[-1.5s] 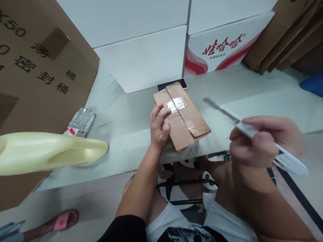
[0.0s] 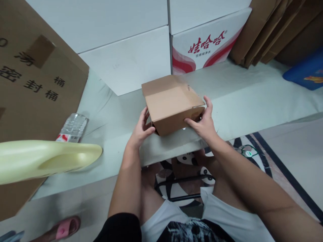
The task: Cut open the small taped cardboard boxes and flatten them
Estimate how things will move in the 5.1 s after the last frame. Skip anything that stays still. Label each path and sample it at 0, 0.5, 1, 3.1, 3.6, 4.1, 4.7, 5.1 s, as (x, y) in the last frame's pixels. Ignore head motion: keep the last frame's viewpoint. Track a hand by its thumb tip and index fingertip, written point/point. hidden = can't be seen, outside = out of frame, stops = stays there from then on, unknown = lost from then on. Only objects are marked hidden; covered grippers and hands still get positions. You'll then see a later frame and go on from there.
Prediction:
small taped cardboard box: (172, 104) (167, 102) (163, 102) (158, 111) (189, 157) (169, 134) (159, 118) (200, 115)
right hand: (184, 120)/(202, 96) (187, 115)/(187, 106) (185, 118)/(185, 105) (213, 102)/(209, 99) unknown

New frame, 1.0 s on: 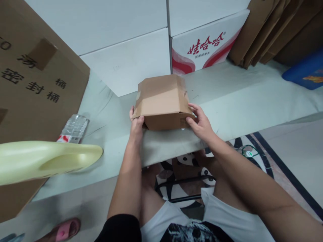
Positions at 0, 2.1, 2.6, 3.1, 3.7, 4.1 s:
small taped cardboard box: (163, 102) (158, 111) (189, 157) (169, 134) (159, 118) (199, 115)
left hand: (142, 116)/(135, 105) (122, 112)/(126, 109) (149, 126)/(152, 120) (126, 117)/(136, 116) (110, 115)/(120, 105) (158, 115)/(159, 110)
right hand: (185, 118)/(185, 105) (212, 102)/(209, 99) unknown

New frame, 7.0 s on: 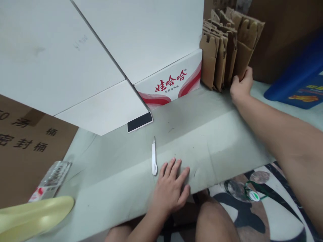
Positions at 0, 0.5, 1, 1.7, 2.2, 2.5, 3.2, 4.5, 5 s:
small taped cardboard box: (246, 46) (263, 19) (251, 29) (240, 38) (243, 38) hidden hidden hidden hidden
stack of flattened cardboard boxes: (218, 54) (218, 54) (218, 54) (218, 54) (218, 54) (218, 52) (219, 48) (238, 57) (238, 57)
left hand: (189, 186)/(188, 169) (186, 183)/(188, 168) (183, 184)/(188, 169) (177, 185)/(188, 168) (177, 184)/(187, 168) (177, 183)/(187, 167) (177, 182)/(186, 167) (167, 175)/(173, 167) (96, 179)/(107, 170)
right hand: (236, 79)/(239, 68) (254, 63)/(258, 48) unknown

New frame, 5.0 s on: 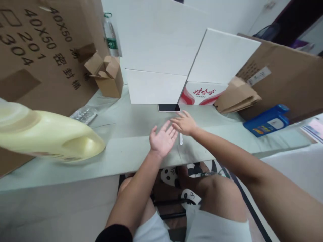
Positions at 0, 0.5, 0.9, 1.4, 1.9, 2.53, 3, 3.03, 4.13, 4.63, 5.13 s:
small cardboard box with striped tape marks: (106, 76) (106, 76) (107, 81) (109, 97) (164, 126) (168, 119) (176, 118) (178, 119) (176, 129) (180, 132) (181, 134)
left hand: (160, 125)/(170, 122) (146, 126)/(143, 124) (136, 127)/(136, 120) (118, 128)/(115, 124) (140, 122)/(137, 116) (148, 123)/(143, 118) (164, 139)/(163, 127) (164, 139)/(163, 127) (154, 122)/(156, 117) (156, 126)/(158, 123) (161, 125)/(160, 124)
right hand: (175, 126)/(170, 122) (157, 116)/(157, 119) (110, 91)/(109, 89) (117, 96)/(120, 98) (191, 132)/(191, 126) (179, 137)/(180, 133) (195, 141)/(202, 128) (194, 142)/(201, 128) (202, 132)/(199, 126) (204, 130)/(196, 130) (201, 138)/(196, 129)

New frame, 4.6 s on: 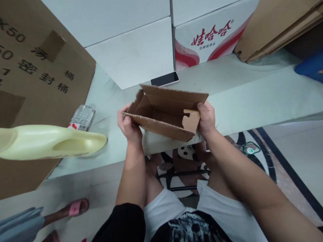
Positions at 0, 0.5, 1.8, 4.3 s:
small cardboard box with striped tape marks: (166, 112) (168, 115) (155, 96) (162, 106)
left hand: (125, 115)/(134, 108) (132, 112)/(138, 109) (127, 108)/(144, 109) (161, 126)/(157, 121)
right hand: (199, 101)/(191, 103) (194, 114)/(191, 102) (175, 127)/(175, 106) (196, 127)/(192, 115)

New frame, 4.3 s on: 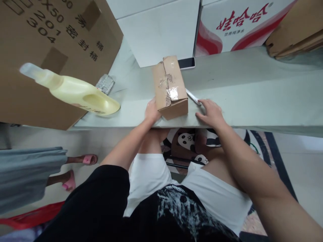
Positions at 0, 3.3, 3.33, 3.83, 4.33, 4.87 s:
white utility knife: (194, 98) (188, 91) (188, 91) (193, 87) (193, 55) (205, 77)
small cardboard box with striped tape marks: (171, 87) (167, 90) (167, 90) (173, 90) (179, 89) (178, 87)
left hand: (165, 106)/(164, 101) (181, 137)/(199, 148) (181, 137)/(199, 148) (156, 87)/(159, 78) (163, 86)/(169, 81) (166, 83)/(171, 80)
right hand: (197, 113)/(196, 102) (188, 101)/(186, 98) (188, 101)/(186, 98) (196, 96)/(196, 89) (204, 72)/(194, 53) (205, 72)/(200, 65)

